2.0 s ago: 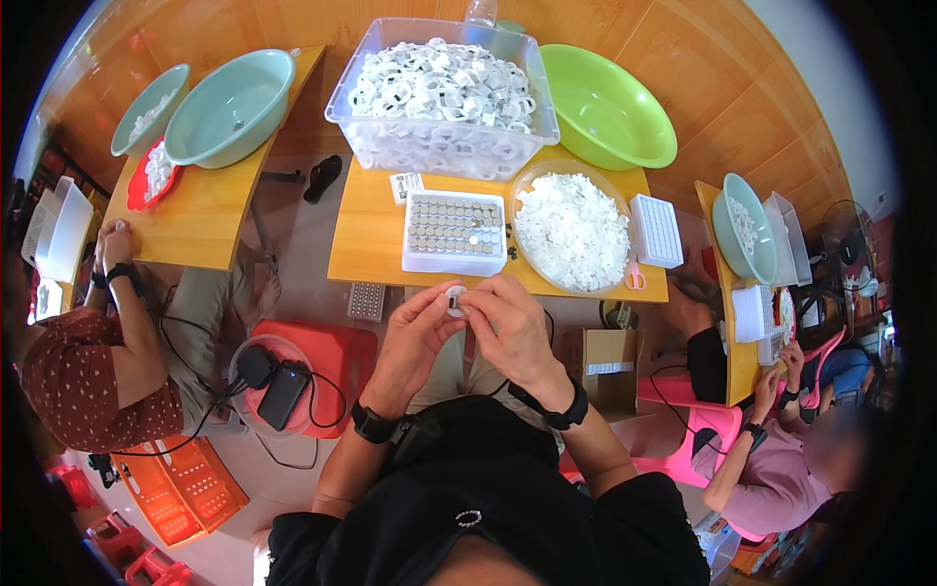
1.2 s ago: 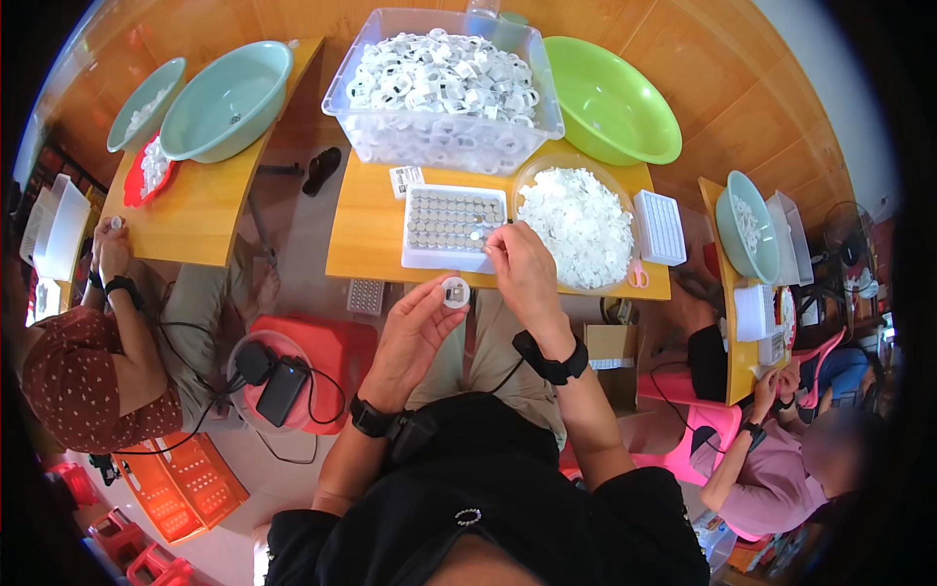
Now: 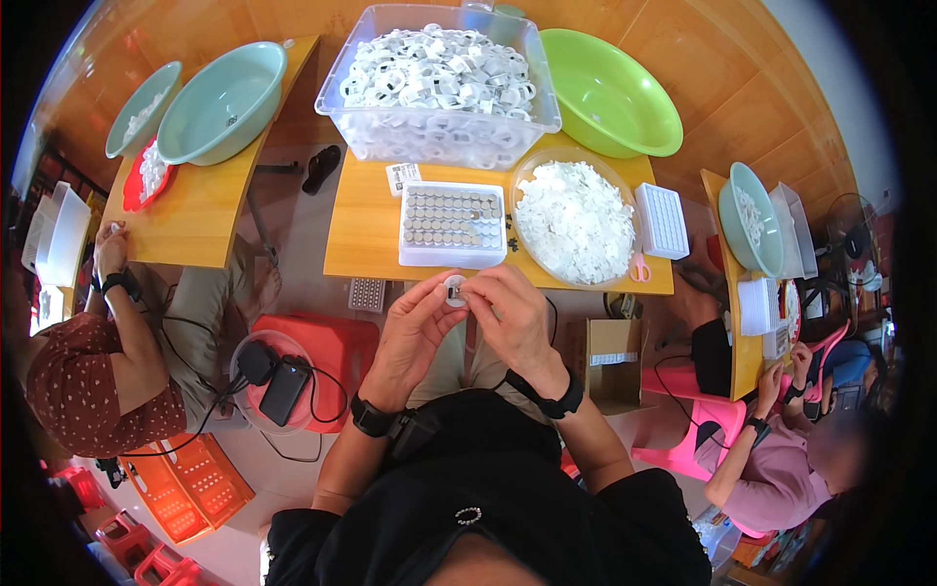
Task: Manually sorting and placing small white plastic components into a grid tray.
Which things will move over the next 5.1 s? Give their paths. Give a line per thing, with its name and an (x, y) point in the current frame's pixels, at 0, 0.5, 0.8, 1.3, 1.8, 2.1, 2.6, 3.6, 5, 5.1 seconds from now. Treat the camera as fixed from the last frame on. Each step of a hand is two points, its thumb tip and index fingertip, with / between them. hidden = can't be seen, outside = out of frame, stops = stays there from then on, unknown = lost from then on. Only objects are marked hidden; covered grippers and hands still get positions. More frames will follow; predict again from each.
white plastic ring housing: (455, 290) (459, 293) (467, 293) (472, 293) (480, 288) (476, 289) (464, 298) (488, 307) (495, 311) (495, 312)
silver button battery: (457, 292) (459, 295) (467, 293) (472, 293) hidden hidden hidden (488, 307) hidden hidden
left hand: (437, 287)/(452, 271) (441, 290)/(457, 273) (449, 289)/(467, 274) (456, 286)/(476, 275) (460, 283)/(475, 269) (466, 300)/(475, 273) (457, 305)/(468, 280) (472, 297)/(485, 287) (483, 304)/(497, 290) (485, 305)/(498, 293)
right hand: (472, 295)/(470, 285) (472, 298)/(473, 290) (474, 297)/(476, 288) (481, 298)/(485, 290) (480, 291)/(488, 276) (480, 289)/(486, 280) (473, 298)/(479, 291) (575, 242)/(578, 232) (510, 309)/(508, 303) (508, 312)/(507, 305)

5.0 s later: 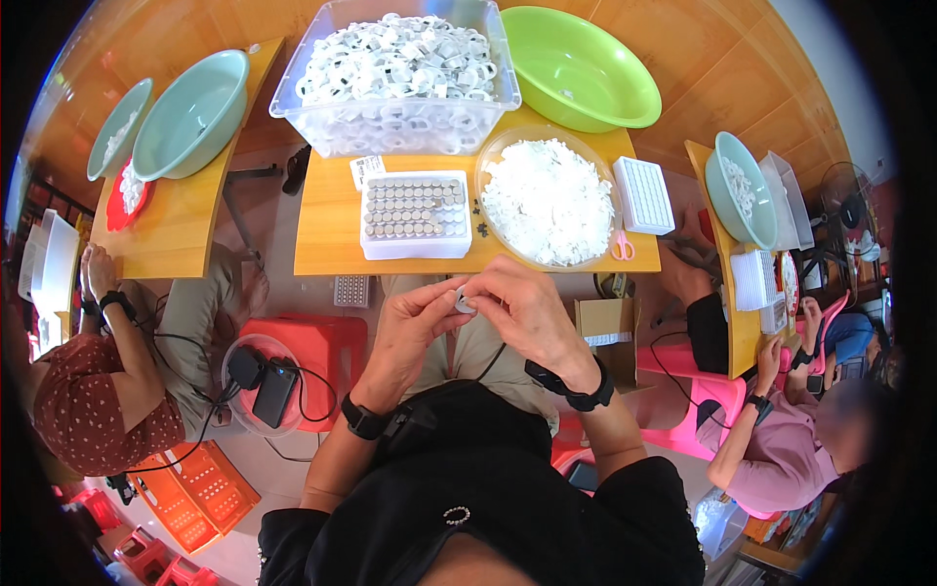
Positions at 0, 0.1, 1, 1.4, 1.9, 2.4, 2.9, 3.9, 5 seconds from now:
white plastic ring housing: (464, 300) (465, 302) (463, 297) (459, 295) (466, 279) (467, 278) (473, 279) (471, 285) (569, 94)
small white plastic cap: (464, 300) (465, 302) (464, 294) (459, 293) (469, 275) hidden hidden hidden hidden
left hand: (450, 294)/(466, 278) (454, 295)/(468, 281) (463, 301)/(466, 290) (455, 296)/(458, 288) (454, 297)/(456, 270) (453, 297)/(462, 278) (458, 297)/(466, 279) (453, 290)/(453, 281) (440, 311)/(444, 297)
right hand: (479, 298)/(476, 291) (477, 301)/(475, 294) (473, 299)/(474, 290) (466, 296)/(469, 292) (474, 282)/(478, 263) (471, 290)/(476, 267) (475, 289)/(484, 274) (473, 293)/(479, 288) (478, 79)/(471, 72)

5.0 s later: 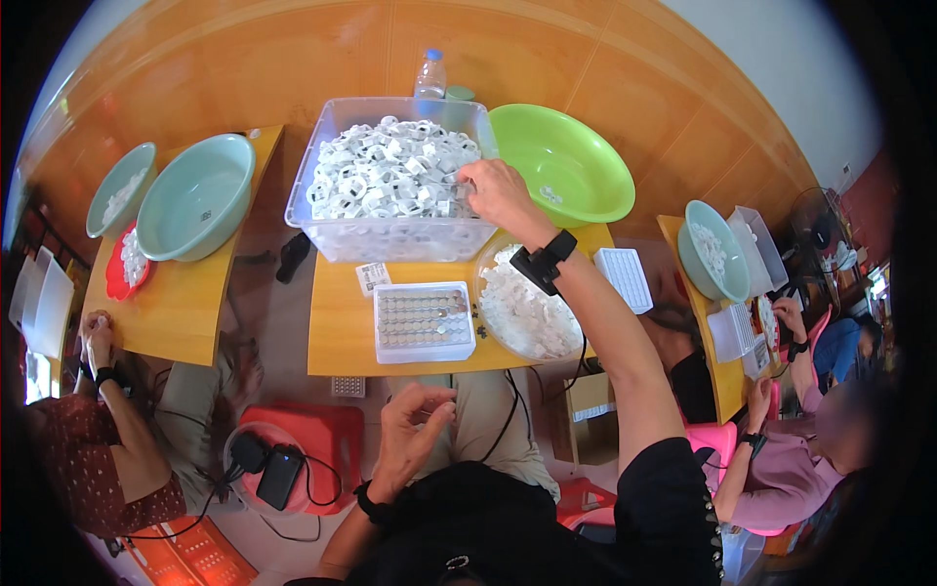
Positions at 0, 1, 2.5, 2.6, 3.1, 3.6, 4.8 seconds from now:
white plastic ring housing: hidden (447, 357) (423, 389) (420, 387) (426, 383) (433, 386) (425, 382)
left hand: (449, 407)/(451, 394) (431, 375)/(418, 341) (406, 391)/(416, 375) (405, 390)/(417, 373) (408, 382)/(420, 368) (423, 385)/(429, 370) (406, 383)/(417, 370)
right hand: (470, 188)/(463, 181) (458, 342)/(445, 345) (465, 306)/(469, 305) (462, 307)/(466, 303) (452, 370)/(448, 364) (448, 393)/(437, 384) (460, 300)/(467, 297)

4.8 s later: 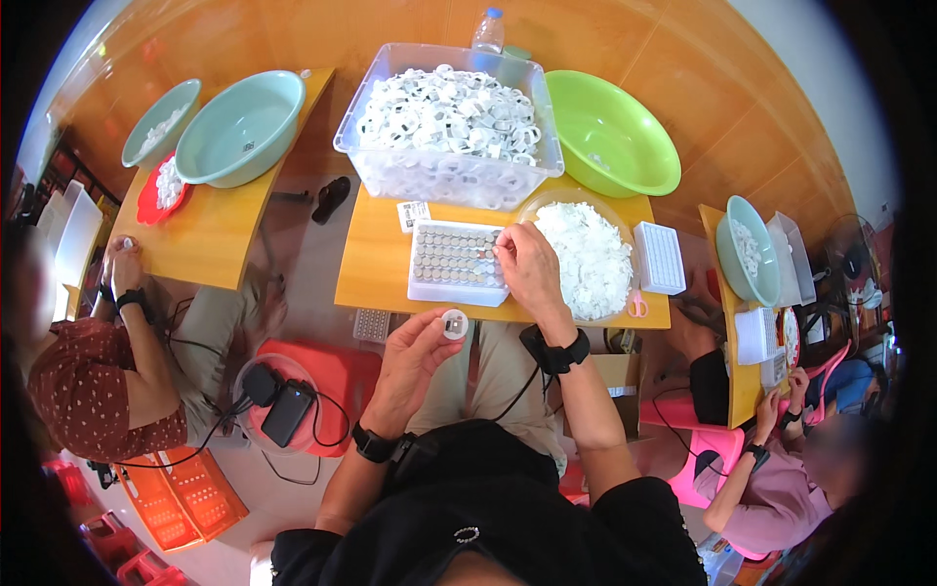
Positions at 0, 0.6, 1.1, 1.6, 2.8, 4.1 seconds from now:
white plastic ring housing: (454, 324) (457, 323) (456, 327) (463, 329) (466, 326) (478, 336)
left hand: (434, 322)/(447, 311) (438, 322)/(450, 310) (443, 324)/(454, 313) (451, 327)/(461, 314) (449, 323)/(462, 311) (460, 334)/(473, 323)
right hand: (500, 248)/(507, 246) (478, 322)/(476, 316) (473, 335)/(466, 322) (476, 333)/(472, 324) (590, 273)/(591, 272) (589, 268)/(589, 262)

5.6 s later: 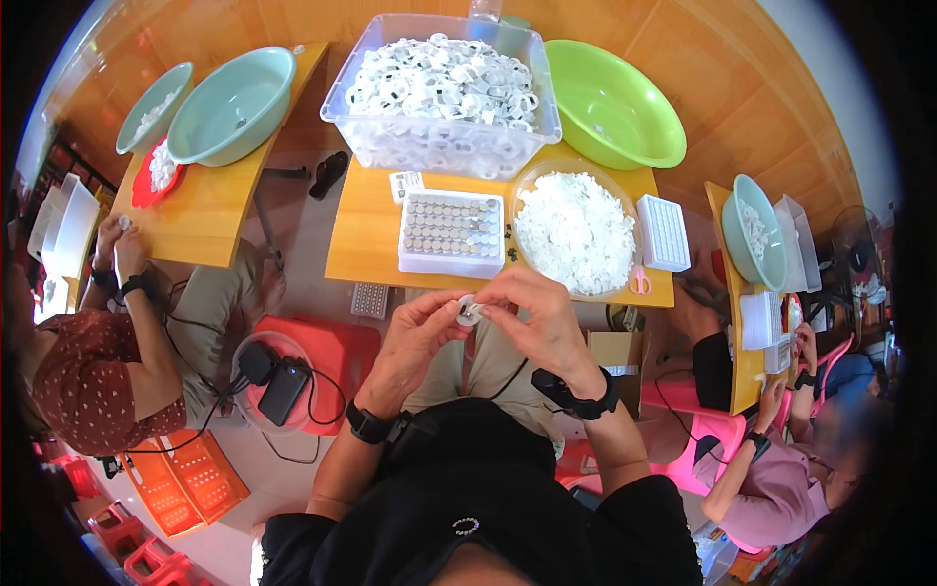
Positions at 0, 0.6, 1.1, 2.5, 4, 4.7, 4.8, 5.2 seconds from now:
white plastic ring housing: (467, 311) (471, 316) (466, 311) (467, 304) (484, 288) (597, 126) stops
left hand: (453, 304)/(468, 293) (464, 309)/(475, 297) (465, 308)/(467, 298) (462, 318)/(465, 288) (494, 293)/(498, 272) (472, 320)/(476, 303) (465, 316)/(470, 299) (458, 321)/(465, 304)
right hand: (490, 310)/(483, 297) (483, 312)/(479, 302) (480, 312)/(480, 302) (476, 309)/(481, 292) (517, 286)/(520, 279) (544, 176)/(541, 167) (549, 143)/(545, 139) (518, 109)/(516, 105)

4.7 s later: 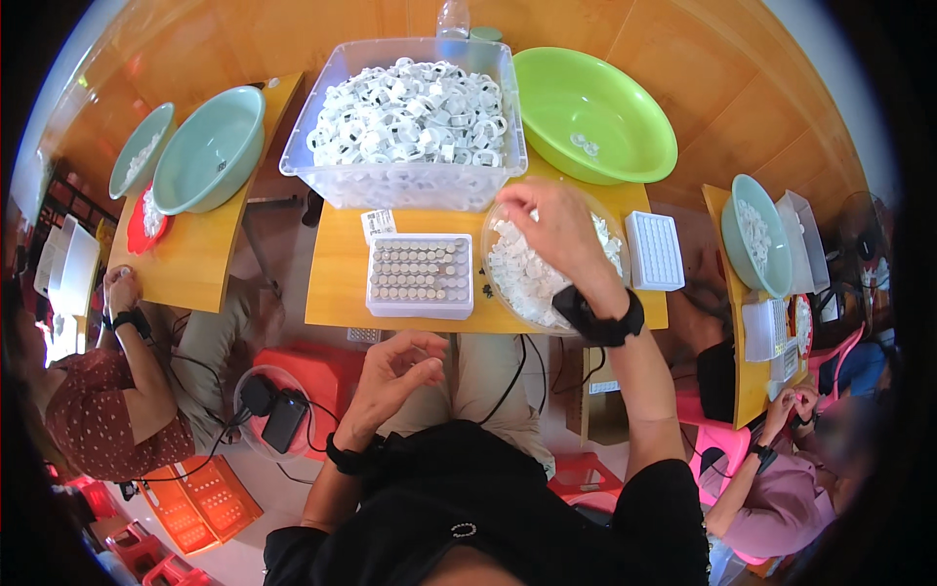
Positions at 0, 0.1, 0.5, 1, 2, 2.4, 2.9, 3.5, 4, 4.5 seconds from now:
white plastic ring housing: hidden hidden hidden (457, 212) (414, 330) (418, 332) (425, 339) (419, 338) stops
left hand: (441, 366)/(446, 347) (433, 363)/(439, 344) (427, 368)/(434, 350) (409, 348)/(419, 323) (391, 330)/(411, 315) (396, 331)/(414, 316) (413, 337)/(425, 320) (406, 335)/(420, 322) (399, 337)/(416, 324) (395, 336)/(412, 322)
right hand: (510, 210)/(508, 199) (513, 173)/(510, 168) (484, 135)/(483, 129) (469, 207)/(467, 195) (466, 238)/(469, 239) (451, 304)/(444, 293) (441, 345)/(431, 338) (435, 345)/(431, 340) (462, 242)/(467, 242) (461, 242)/(465, 239)

